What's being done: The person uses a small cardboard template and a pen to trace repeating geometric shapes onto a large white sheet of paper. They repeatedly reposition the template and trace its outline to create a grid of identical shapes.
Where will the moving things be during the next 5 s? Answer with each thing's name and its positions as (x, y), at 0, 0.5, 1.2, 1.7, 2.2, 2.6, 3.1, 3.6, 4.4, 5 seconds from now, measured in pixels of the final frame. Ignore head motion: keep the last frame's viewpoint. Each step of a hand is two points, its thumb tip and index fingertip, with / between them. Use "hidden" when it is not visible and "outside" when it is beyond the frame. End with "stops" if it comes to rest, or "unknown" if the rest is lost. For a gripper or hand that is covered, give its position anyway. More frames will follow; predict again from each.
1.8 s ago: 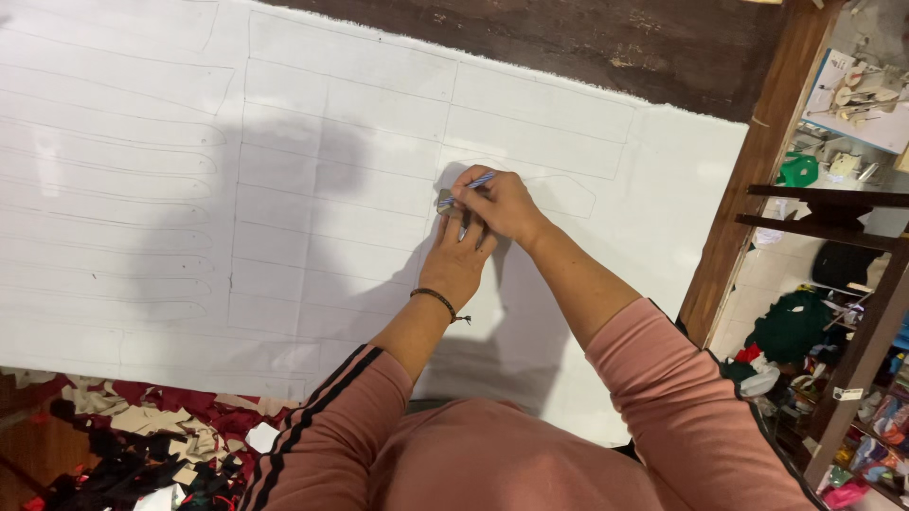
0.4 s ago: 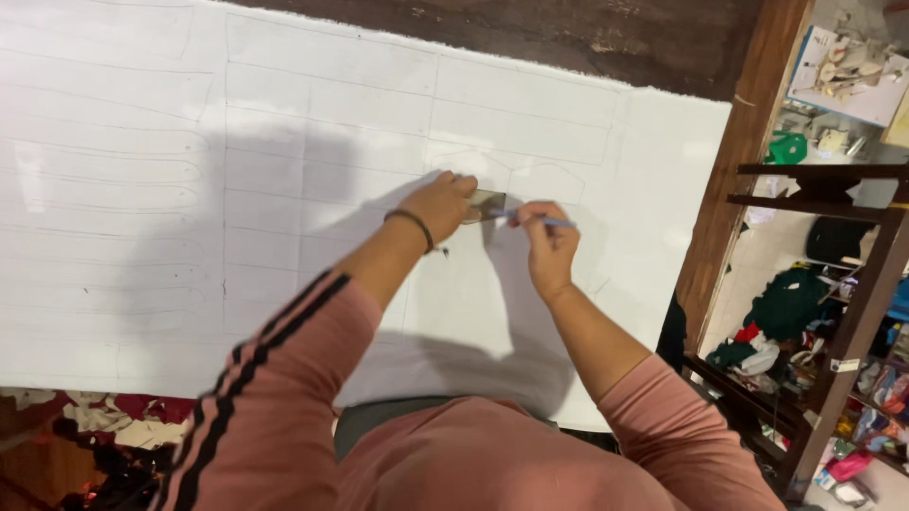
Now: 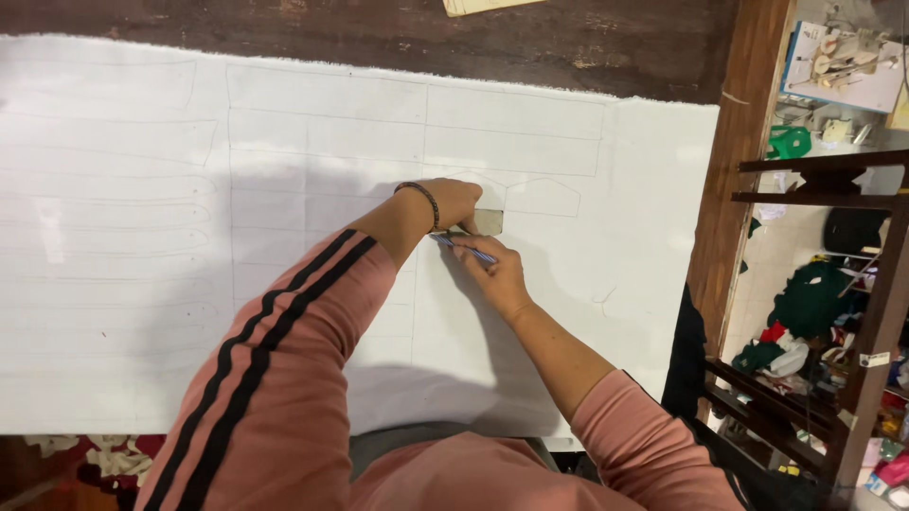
small cardboard template: (483, 221) (483, 223) (481, 223) (482, 224) (481, 223) (481, 223) (484, 223) (534, 232) (544, 226) (543, 225)
blue pen: (466, 248) (461, 246) (498, 250) (524, 236) (535, 236) (524, 241) (519, 263) (599, 249) (600, 238) (601, 239)
left hand: (468, 250)/(457, 218) (463, 252)/(456, 216) (468, 245)/(460, 213) (473, 246)/(460, 214) (471, 242)/(460, 213) (471, 241)/(460, 215) (472, 242)/(459, 217) (538, 287)/(544, 249) (541, 278)/(547, 240) (540, 279)/(546, 239)
right hand: (459, 254)/(454, 243) (451, 249)/(448, 239) (487, 250)/(483, 247) (515, 238)/(512, 238) (530, 235)/(526, 225) (520, 240)/(516, 231) (515, 258)/(511, 249) (579, 270)/(570, 248) (572, 251)/(576, 228) (572, 251)/(576, 228)

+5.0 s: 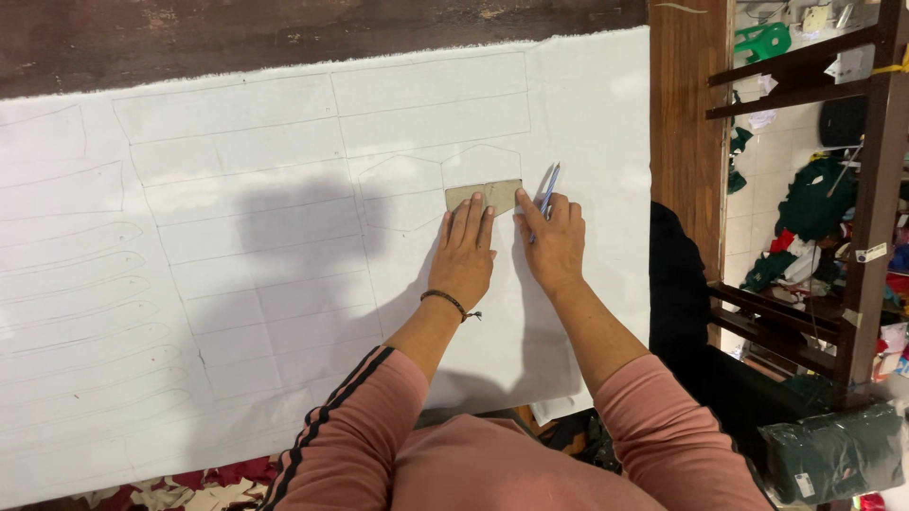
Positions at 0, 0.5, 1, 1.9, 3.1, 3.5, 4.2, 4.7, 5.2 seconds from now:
small cardboard template: (484, 196) (484, 197) (484, 196) (498, 192) (505, 198) (505, 198) (506, 197) (501, 198) (446, 270)
blue pen: (547, 197) (546, 197) (547, 197) (543, 216) (515, 245) (502, 239) (503, 230) (533, 231) (507, 266)
left hand: (492, 252)/(490, 210) (491, 252)/(490, 210) (492, 252)/(491, 210) (489, 228)/(513, 200) (481, 194)/(517, 205) (511, 209)/(486, 194) (479, 202)/(498, 200) (475, 198)/(513, 203) (444, 315)/(458, 283)
right hand: (520, 216)/(520, 192) (520, 216)/(520, 190) (519, 216)/(520, 192) (539, 215)/(537, 204) (511, 238)/(513, 233) (491, 240)/(488, 234) (490, 231)/(486, 223) (525, 230)/(518, 225) (497, 293)/(493, 282)

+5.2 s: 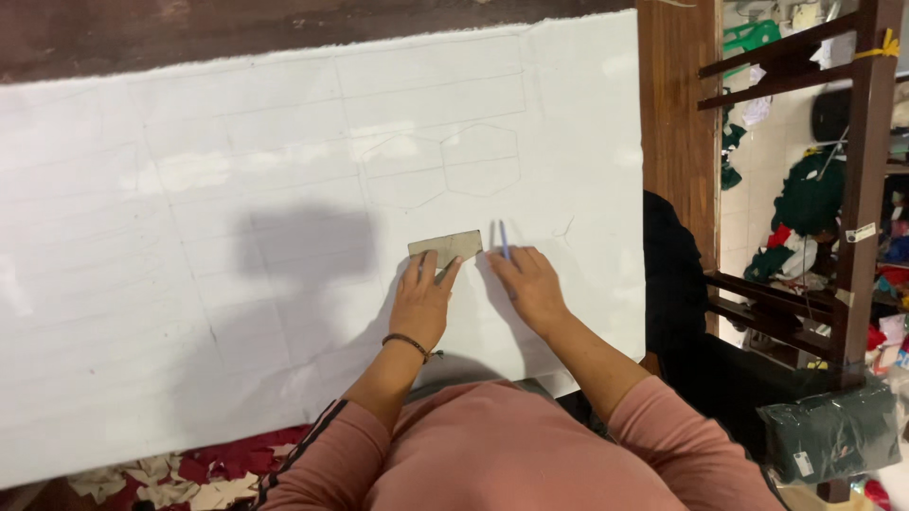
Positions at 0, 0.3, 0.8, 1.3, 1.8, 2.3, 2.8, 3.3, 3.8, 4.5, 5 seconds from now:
small cardboard template: (446, 248) (430, 261) (408, 243) (407, 229) (409, 228) (411, 229) (410, 228) (410, 226) (411, 225) (406, 229) (387, 242)
blue pen: (504, 243) (454, 248) (452, 216) (447, 217) (455, 215) (457, 214) (458, 213) (457, 212) (459, 212) (430, 207) (377, 222)
left hand: (445, 292)/(457, 260) (415, 284)/(422, 257) (389, 260)/(384, 238) (424, 277)/(413, 243) (432, 279)/(420, 242) (431, 278)/(422, 242) (430, 276)/(420, 241) (437, 274)/(424, 241) (436, 273)/(423, 239) (439, 268)/(430, 233) (436, 270)/(432, 239)
right hand: (495, 269)/(491, 259) (454, 275)/(446, 261) (439, 238)/(435, 226) (445, 244)/(430, 232) (451, 240)/(440, 230) (453, 240)/(442, 230) (455, 241)/(444, 230) (454, 239)/(442, 230) (455, 238)/(440, 227) (419, 206)/(421, 214) (370, 233)/(381, 240)

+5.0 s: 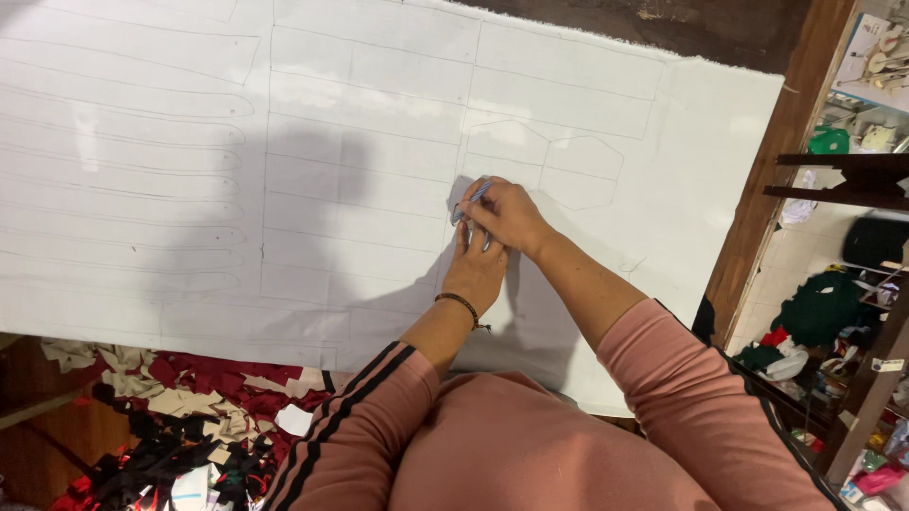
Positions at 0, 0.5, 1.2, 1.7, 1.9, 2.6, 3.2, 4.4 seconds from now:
small cardboard template: (463, 220) (464, 217) (482, 214) (488, 213) (488, 213) (496, 213) (513, 219) (515, 215)
blue pen: (473, 199) (476, 196) (510, 195) (526, 197) (531, 210) (558, 240) (541, 267) (518, 243)
left hand: (502, 264)/(508, 232) (496, 264)/(508, 235) (504, 266)/(505, 234) (505, 263)/(511, 226) (506, 260)/(511, 225) (504, 257)/(513, 226) (488, 235)/(507, 225) (480, 212)/(494, 230)
right hand: (463, 207)/(469, 218) (470, 203)/(475, 212) (501, 198)/(499, 198) (516, 200)/(517, 196) (523, 212)/(523, 206) (551, 235)/(548, 232) (532, 266)/(535, 258) (511, 247)/(510, 236)

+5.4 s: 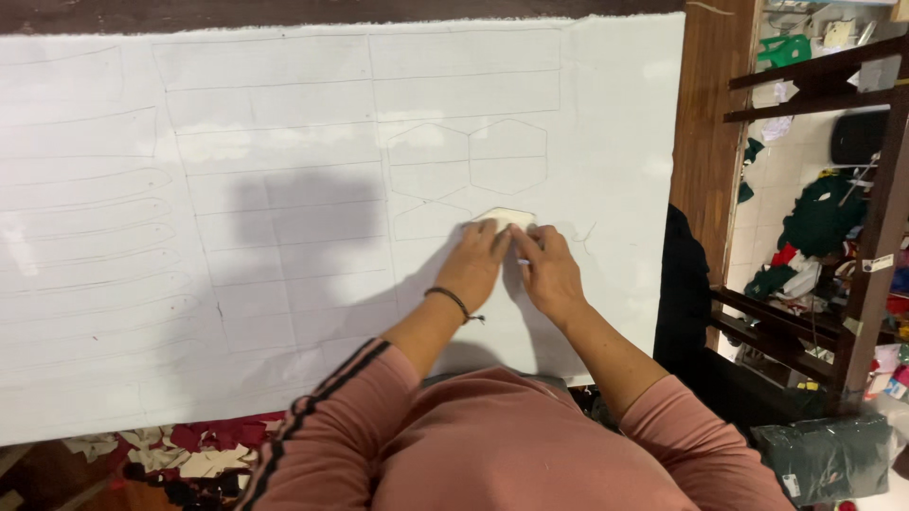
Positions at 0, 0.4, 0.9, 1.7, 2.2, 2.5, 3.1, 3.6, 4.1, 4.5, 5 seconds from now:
blue pen: (512, 251) (532, 254) (532, 252) (555, 251) (560, 245) (561, 244) (534, 198) (512, 199) (543, 194) (545, 203) (576, 223)
left hand: (494, 259)/(510, 233) (495, 269)/(505, 237) (495, 269)/(499, 235) (489, 268)/(498, 235) (467, 232)/(491, 194) (484, 233)/(515, 218) (502, 260)/(512, 225) (496, 269)/(503, 240) (498, 263)/(520, 231) (492, 260)/(510, 235) (493, 258)/(513, 239)
right hand: (525, 258)/(514, 232) (534, 250)/(528, 226) (530, 244)/(525, 222) (550, 250)/(544, 225) (556, 242)/(543, 224) (558, 242)/(544, 224) (520, 203)/(521, 193) (497, 204)/(496, 203) (534, 196)/(532, 194) (535, 204)/(535, 199) (564, 221)/(564, 216)

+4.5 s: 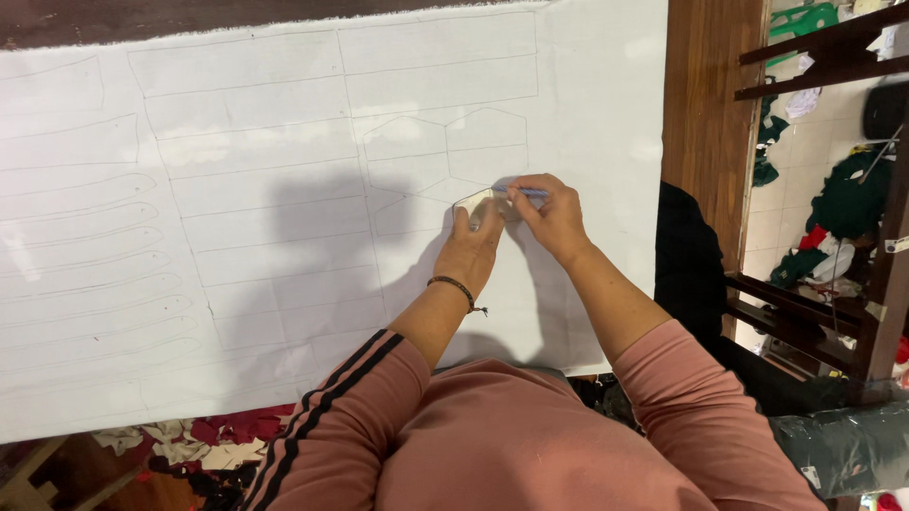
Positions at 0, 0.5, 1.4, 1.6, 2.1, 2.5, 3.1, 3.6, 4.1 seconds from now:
small cardboard template: (489, 206) (492, 205) (500, 204) (506, 204) (508, 208) (504, 208) (504, 209) (481, 244) (433, 266)
blue pen: (521, 192) (555, 211) (550, 242) (540, 233) (497, 233) (528, 226) (569, 222) (513, 225) (464, 241)
left hand: (472, 252)/(491, 226) (471, 249)/(492, 229) (478, 233)/(493, 221) (462, 212)/(493, 217) (455, 217)/(493, 226) (453, 215)/(492, 220) (457, 216)/(494, 221) (458, 270)/(473, 245) (400, 274)/(410, 264)
right hand: (511, 193)/(511, 188) (543, 209)/(542, 205) (543, 237)/(541, 235) (531, 230)/(520, 229) (485, 235)/(481, 229) (520, 230)/(517, 222) (563, 221)/(557, 219) (501, 247)/(496, 229) (457, 269)/(462, 269)

